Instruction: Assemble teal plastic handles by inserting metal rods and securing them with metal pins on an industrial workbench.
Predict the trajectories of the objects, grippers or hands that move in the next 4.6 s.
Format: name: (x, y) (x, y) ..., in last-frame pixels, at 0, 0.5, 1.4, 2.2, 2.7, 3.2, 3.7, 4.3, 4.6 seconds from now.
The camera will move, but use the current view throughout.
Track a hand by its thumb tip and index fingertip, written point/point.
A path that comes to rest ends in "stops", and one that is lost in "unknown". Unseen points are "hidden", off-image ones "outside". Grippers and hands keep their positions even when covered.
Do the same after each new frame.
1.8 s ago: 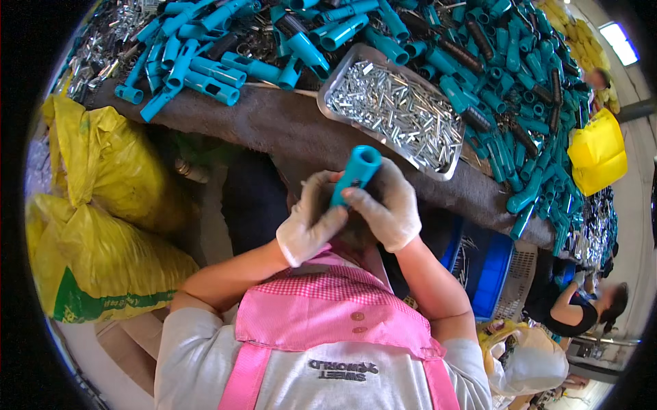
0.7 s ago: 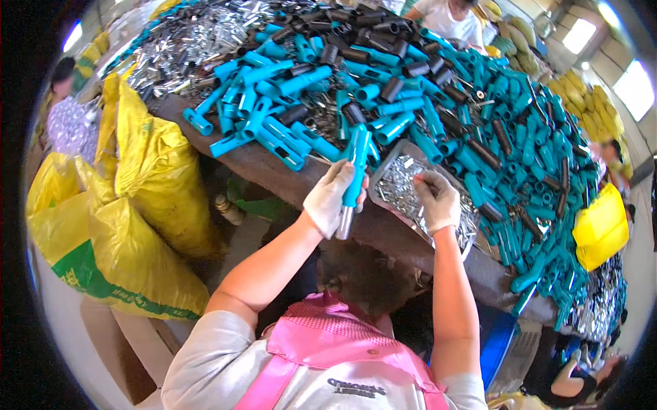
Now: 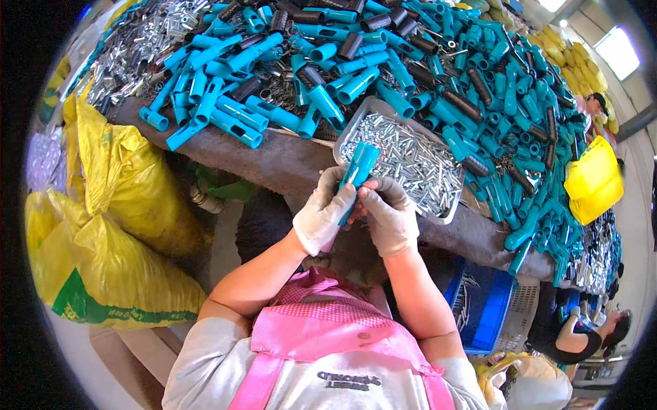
teal slotted tube with metal tip: (355, 180) (331, 192) (361, 209) (365, 214) (341, 196) (304, 197) (346, 205) (295, 207) (270, 214)
black grip sleeve: (310, 77) (310, 77) (310, 77) (310, 77) (310, 77) (313, 77) (398, 198) (311, 187) (281, 191)
left hand: (349, 184)/(356, 179) (328, 181)/(340, 181) (348, 191)/(382, 200) (358, 200)/(385, 218) (322, 190)/(347, 189) (294, 191)/(305, 192) (338, 220)/(333, 195) (311, 211)/(303, 188) (289, 208)/(275, 190)
right hand: (363, 194)/(364, 190) (381, 158)/(380, 156) (375, 209)/(382, 207) (379, 214)/(373, 212) (323, 264)/(323, 265) (309, 90)/(320, 67) (402, 211)/(404, 184) (332, 153)/(333, 148) (319, 136)/(321, 132)

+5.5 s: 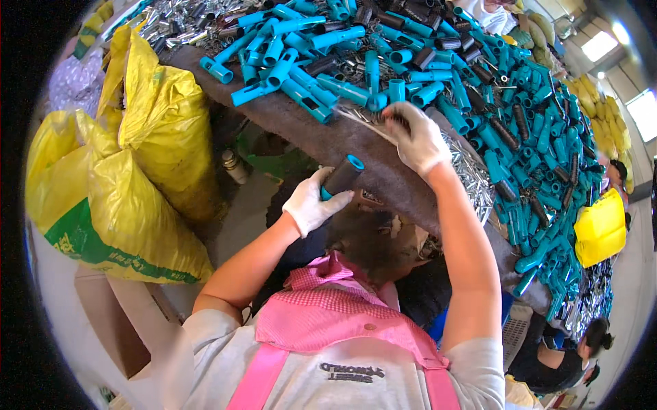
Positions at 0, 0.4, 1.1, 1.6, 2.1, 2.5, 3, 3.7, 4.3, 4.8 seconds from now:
teal slotted tube with metal tip: (325, 193) (358, 211) (357, 230) (343, 275) hidden hidden hidden hidden (414, 173) (419, 172)
black grip sleeve: (342, 177) (384, 208) (381, 226) (365, 279) (360, 295) (364, 258) (372, 249) (392, 277) (439, 223) (425, 212)
teal pistol-grip handle: (496, 172) (496, 172) (502, 174) (420, 288) (415, 291) (429, 271) (437, 267) (454, 293) (454, 262) (427, 257)
metal coil spring: (393, 120) (411, 207) (406, 214) hidden hidden hidden hidden hidden hidden hidden
left hand: (350, 195)/(336, 176) (376, 223)/(375, 198) (381, 240)/(375, 217) (353, 298)/(359, 282) (345, 311)/(358, 305) (350, 272)/(360, 252) (362, 265)/(369, 244) (372, 283)/(386, 263) (441, 186)/(430, 140) (414, 154)/(430, 163)
right hand: (393, 124)/(390, 114) (418, 213)/(416, 201) (492, 192)/(502, 175) (419, 302)/(420, 282) (412, 293)/(406, 292) (447, 273)/(448, 243) (477, 289)/(456, 252) (477, 238)/(511, 207) (416, 266)/(443, 232) (524, 212)/(523, 207)

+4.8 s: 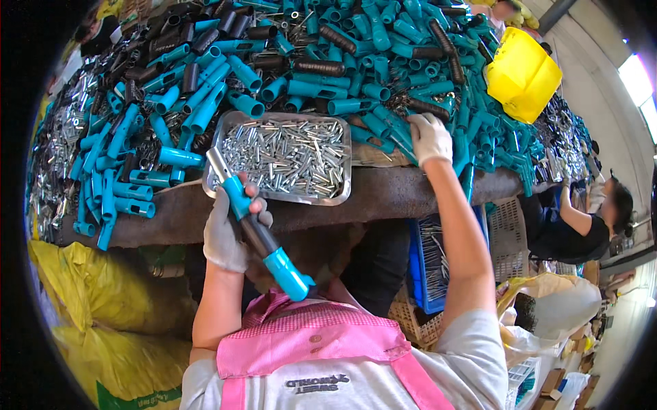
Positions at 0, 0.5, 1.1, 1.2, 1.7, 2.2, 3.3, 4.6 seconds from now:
teal slotted tube with metal tip: (236, 196) (276, 240) (297, 266) (294, 272) (283, 279) (287, 285) (289, 301) (276, 303)
black grip sleeve: (258, 235) (276, 271) (281, 289) (280, 295) hidden hidden hidden hidden
teal pistol-grip handle: (289, 275) (280, 295) (272, 305) (271, 310) (221, 292) (219, 292) (214, 304) (206, 305)
left hand: (218, 186)/(243, 176) (264, 228)/(285, 214) (295, 258)/(306, 246) (296, 266)/(307, 254) (287, 279)/(289, 261) (293, 284)/(294, 268) (295, 302)/(296, 286) (285, 304)/(285, 291)
right hand: (411, 126)/(408, 121) (403, 112)/(400, 107) (344, 220)/(333, 215) (340, 234)/(329, 226) (331, 279)/(328, 255) (334, 276)/(325, 262) (333, 297)/(327, 271) (320, 295)/(316, 282)

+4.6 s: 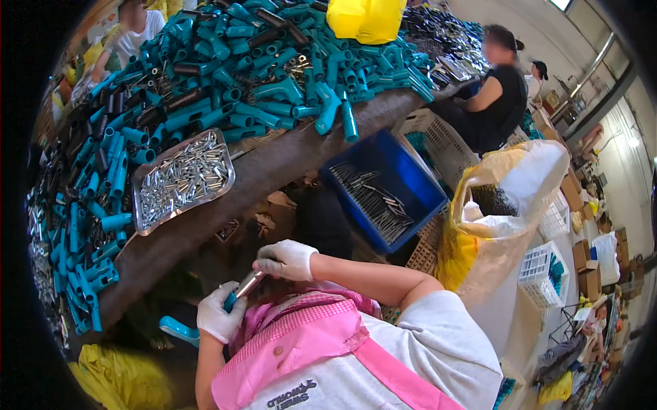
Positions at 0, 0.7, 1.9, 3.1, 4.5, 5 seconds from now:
teal slotted tube with metal tip: (231, 301) (236, 290) hidden hidden (417, 325) (425, 359)
black grip sleeve: hidden hidden hidden hidden (437, 315) (437, 351)
teal pistol-grip handle: (181, 330) (198, 330) (308, 294) hidden (467, 297) (459, 338)
left hand: (243, 300)/(238, 290) (243, 283)/(233, 271) (292, 303)/(288, 298) (251, 272)/(258, 272) (164, 240)/(172, 226) (128, 244)/(136, 231)
right hand: (256, 274)/(252, 265) (241, 233)/(238, 236) (296, 310)/(287, 291) (257, 293)/(260, 290) (477, 303)/(472, 296) (463, 342)/(460, 339)

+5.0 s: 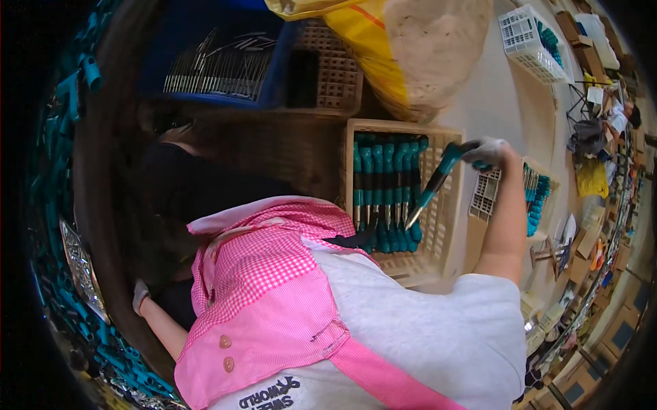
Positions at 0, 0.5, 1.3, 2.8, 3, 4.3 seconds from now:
teal slotted tube with metal tip: (425, 199) (361, 196) hidden hidden hidden hidden
black grip sleeve: (435, 181) (363, 181) hidden hidden hidden hidden
teal pistol-grip handle: (457, 154) (364, 164) (356, 151) hidden hidden hidden
left hand: (132, 309)/(126, 294) (131, 295)/(125, 280) (139, 285)/(130, 269) (149, 228)/(134, 217) (136, 255)/(122, 256) (71, 254)/(64, 249)
right hand: (466, 160)/(460, 154) (355, 160)/(354, 160) (358, 164)/(365, 154) (365, 162)/(367, 149) (370, 150)/(375, 136) (50, 239)/(48, 240)

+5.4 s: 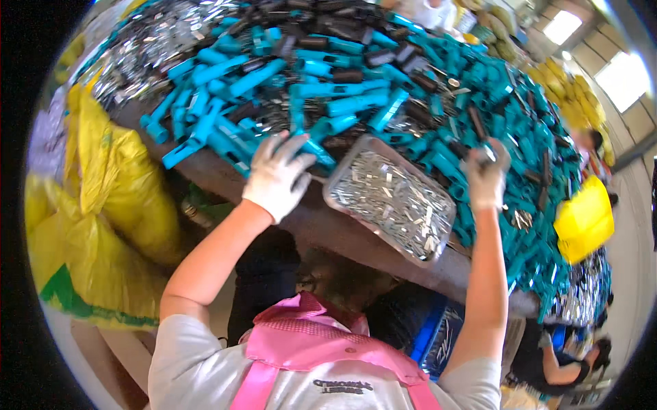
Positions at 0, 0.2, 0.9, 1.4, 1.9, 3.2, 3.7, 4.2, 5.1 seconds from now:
thin metal rod: (489, 155) (495, 221) (477, 254) (477, 255) (431, 265) hidden hidden hidden hidden
short shiny metal tube: hidden hidden (265, 132) (285, 159) (312, 196) hidden hidden hidden hidden
left hand: (311, 173)/(319, 157) (306, 189)/(313, 174) (278, 82)/(282, 62) (273, 137)/(273, 126) (305, 164)/(315, 169) (215, 294)/(208, 285) (208, 284)/(206, 278) (227, 184)/(216, 175) (231, 162)/(219, 150)
right hand: (476, 159)/(492, 146) (482, 217)/(498, 209) (466, 250)/(478, 246) (468, 250)/(478, 247) (448, 269)/(450, 269) (377, 345)/(375, 340) (320, 340)/(322, 339) (375, 303)/(377, 305) (337, 271)/(339, 271)

